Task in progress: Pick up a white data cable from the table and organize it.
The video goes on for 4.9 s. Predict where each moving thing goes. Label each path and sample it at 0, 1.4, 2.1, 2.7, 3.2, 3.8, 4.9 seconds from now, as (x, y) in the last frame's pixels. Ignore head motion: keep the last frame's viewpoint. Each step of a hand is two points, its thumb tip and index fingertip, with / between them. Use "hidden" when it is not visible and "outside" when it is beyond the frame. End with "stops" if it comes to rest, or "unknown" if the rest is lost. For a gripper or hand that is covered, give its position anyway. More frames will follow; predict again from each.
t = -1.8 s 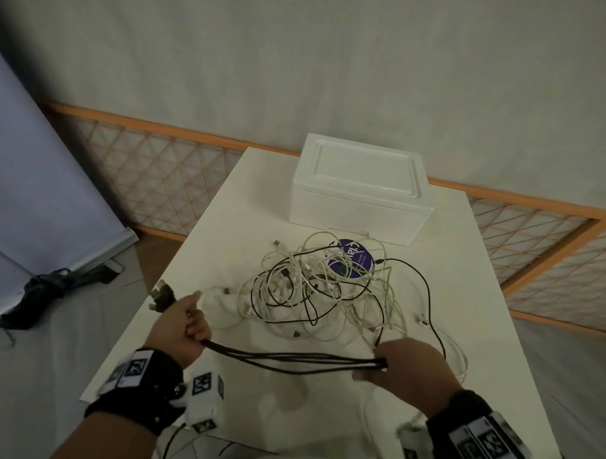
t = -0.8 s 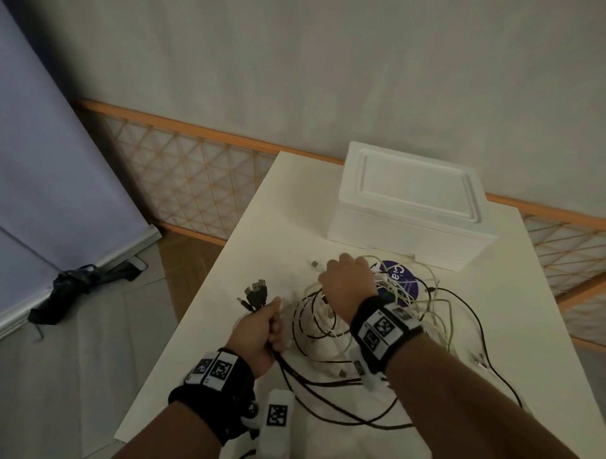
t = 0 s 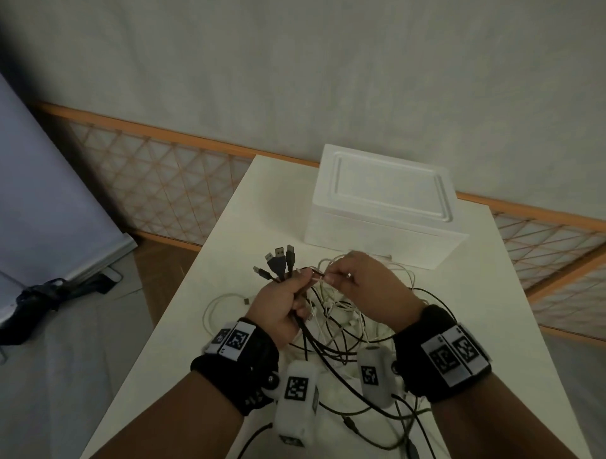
bundle of black data cables: (322, 355) (299, 355) (306, 321) (308, 297) (311, 305) (303, 350) (282, 353)
thin black data cable: (322, 276) (341, 248) (372, 255) (369, 236) (371, 218) (462, 161) (208, 255)
left hand: (310, 271)/(311, 276) (309, 261)/(311, 256) (345, 231)/(344, 237) (336, 199)/(337, 206) (344, 241)/(343, 226) (328, 263)/(324, 264) (203, 263)/(205, 296)
right hand: (324, 276)/(323, 286) (348, 249)/(342, 250) (331, 257)/(343, 266) (330, 241)/(332, 243) (346, 235)/(339, 237) (479, 156)/(480, 152) (330, 381)/(343, 382)

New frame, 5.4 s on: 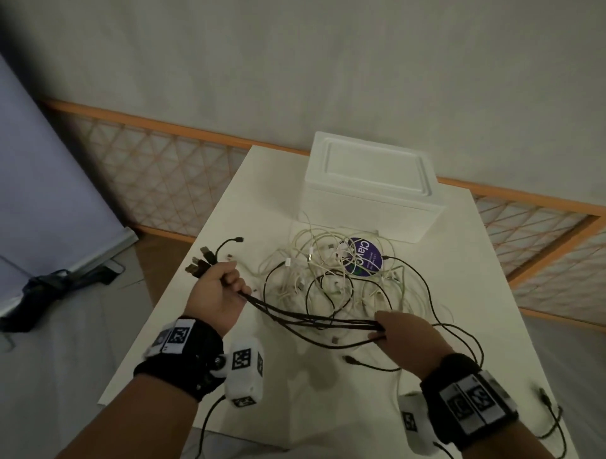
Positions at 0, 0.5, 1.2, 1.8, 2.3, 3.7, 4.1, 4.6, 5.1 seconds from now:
bundle of black data cables: (298, 319) (308, 343) (302, 336) (286, 290) (288, 327) (284, 226) (305, 229) (351, 369) (316, 307)
thin black data cable: (224, 244) (308, 246) hidden hidden hidden hidden hidden hidden hidden
left hand: (235, 264)/(223, 274) (296, 272)/(306, 269) (302, 271)/(307, 275) (240, 218)/(242, 249) (319, 283)/(321, 273) (208, 195)/(200, 208) (216, 195)/(209, 202) (359, 302)/(355, 305) (269, 233)/(281, 266)
right hand: (368, 328)/(379, 329) (311, 248)/(317, 232) (289, 255)/(269, 241) (298, 315)/(298, 313) (324, 297)/(330, 299) (427, 314)/(438, 326) (479, 314)/(496, 341) (490, 265)/(495, 249) (318, 324)/(330, 327)

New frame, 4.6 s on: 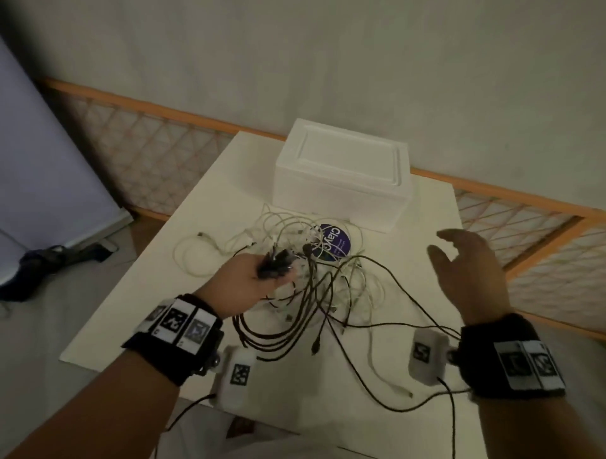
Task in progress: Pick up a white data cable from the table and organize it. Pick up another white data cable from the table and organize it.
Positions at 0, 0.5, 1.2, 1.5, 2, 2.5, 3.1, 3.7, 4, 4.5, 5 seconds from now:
bundle of black data cables: (279, 336) (252, 277) (253, 280) (249, 275) (237, 254) (220, 227) (222, 233) (222, 245) (223, 258) (238, 267) (254, 278)
left hand: (295, 276)/(292, 279) (211, 205)/(215, 235) (202, 219)/(205, 234) (225, 226)/(221, 236) (235, 219)/(253, 222) (246, 221)/(244, 225) (210, 188)/(228, 208) (222, 217)/(223, 212) (231, 269)/(255, 249) (255, 272)/(272, 260) (233, 235)/(252, 255)
right hand: (430, 249)/(438, 234) (254, 294)/(269, 299) (287, 305)/(310, 306) (242, 300)/(259, 269) (226, 262)/(231, 245) (216, 251)/(210, 237) (224, 242)/(231, 251) (219, 243)/(216, 245) (222, 267)/(227, 262) (241, 299)/(236, 291) (254, 293)/(264, 296)

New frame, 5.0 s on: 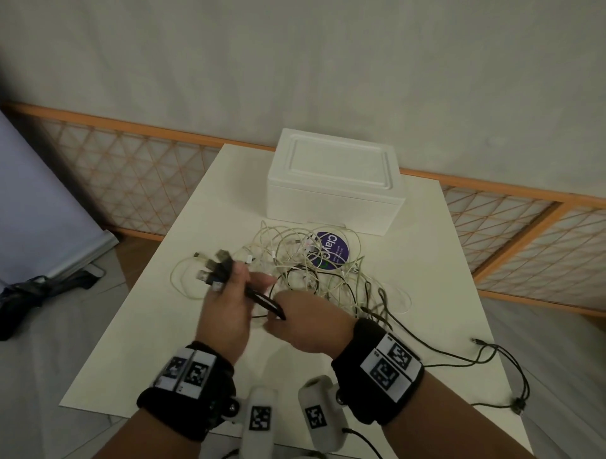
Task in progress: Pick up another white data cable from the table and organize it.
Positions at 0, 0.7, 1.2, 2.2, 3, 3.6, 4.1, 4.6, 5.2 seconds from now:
bundle of black data cables: (263, 301) (291, 323) (269, 380) (251, 315) (255, 309) (253, 308) (247, 313) (250, 284) (255, 279)
white data cable: hidden (357, 325) (357, 325) (270, 244) (270, 251) (261, 247) (262, 237) (245, 233) (303, 178)
left hand: (238, 260)/(260, 278) (171, 285)/(170, 310) (200, 309)/(191, 330) (274, 258)/(275, 246) (263, 256)/(266, 247) (261, 249)/(261, 253) (270, 249)/(268, 263) (239, 208)/(242, 227) (272, 223)/(272, 224)
right hand: (264, 315)/(274, 316) (395, 315)/(417, 317) (380, 358)/(366, 326) (274, 235)/(272, 228) (279, 235)/(275, 229) (269, 236)/(265, 239) (265, 221)/(255, 212) (254, 245)/(260, 228) (266, 201)/(270, 194)

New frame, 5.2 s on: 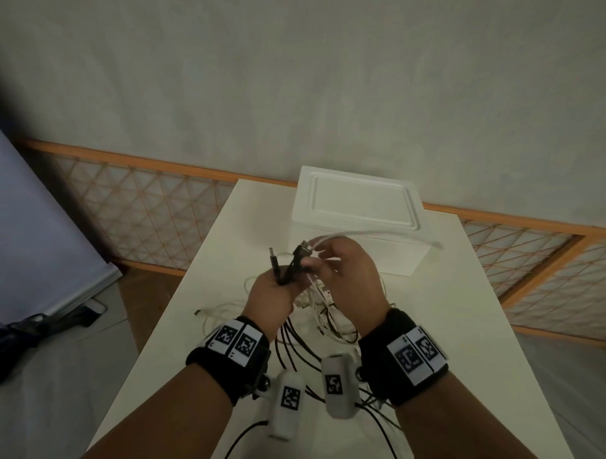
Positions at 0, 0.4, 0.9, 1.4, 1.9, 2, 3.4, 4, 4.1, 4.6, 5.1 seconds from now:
bundle of black data cables: (292, 343) (306, 335) (307, 340) (286, 348) (301, 342) (299, 321) (291, 360) (280, 324) (280, 310) (298, 352) (306, 318)
white data cable: (350, 235) (321, 260) (291, 283) (315, 251) (297, 259) (300, 275) (346, 252) (259, 280) (273, 275) (351, 277) (326, 289)
left hand: (308, 277)/(309, 280) (311, 266)/(306, 266) (294, 256)/(304, 270) (273, 273)/(274, 268) (294, 248)/(300, 251) (282, 230)/(287, 233) (250, 281)/(241, 301) (206, 250)/(213, 246) (192, 250)/(207, 238) (333, 285)/(331, 280) (324, 253)/(326, 262)
right hand: (306, 257)/(312, 250) (311, 275)/(306, 271) (295, 280)/(301, 277) (328, 271)/(329, 271) (301, 289)/(306, 288) (309, 306)/(314, 311) (368, 247)/(367, 272) (339, 321)/(354, 334) (349, 318)/(355, 328) (342, 252)/(327, 254) (325, 276)/(326, 266)

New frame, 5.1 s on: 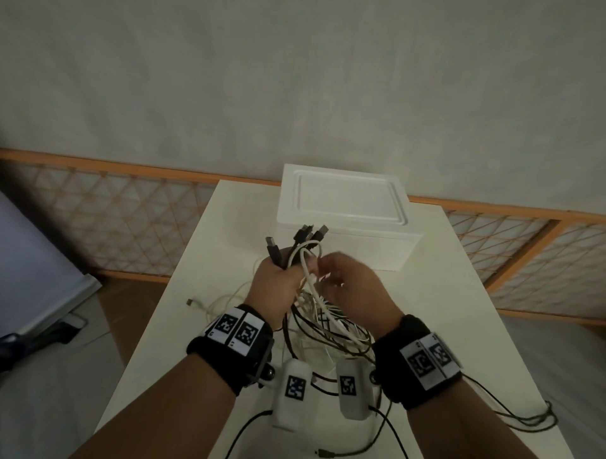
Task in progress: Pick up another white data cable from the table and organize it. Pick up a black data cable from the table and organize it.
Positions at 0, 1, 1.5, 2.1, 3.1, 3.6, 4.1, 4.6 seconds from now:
bundle of black data cables: (298, 326) (282, 391) (277, 407) (267, 396) (259, 374) (260, 418) (269, 413) (290, 346)
white data cable: (317, 293) (274, 337) (350, 457) (283, 379) (294, 378) (298, 413) (318, 431) (335, 424)
white data cable: hidden hidden hidden hidden (298, 354) (298, 354) (308, 345) (301, 298)
left hand: (313, 257)/(316, 266) (274, 294)/(269, 305) (235, 299)/(241, 318) (249, 317)/(264, 311) (151, 306)/(151, 339) (246, 322)/(233, 344) (267, 324)/(254, 343) (288, 259)/(303, 262)
right hand: (316, 281)/(316, 270) (275, 344)/(277, 335) (372, 412)/(376, 412) (282, 400)/(301, 409) (345, 382)/(343, 376) (307, 339)/(291, 342) (309, 327)/(315, 331) (306, 308)/(306, 311)

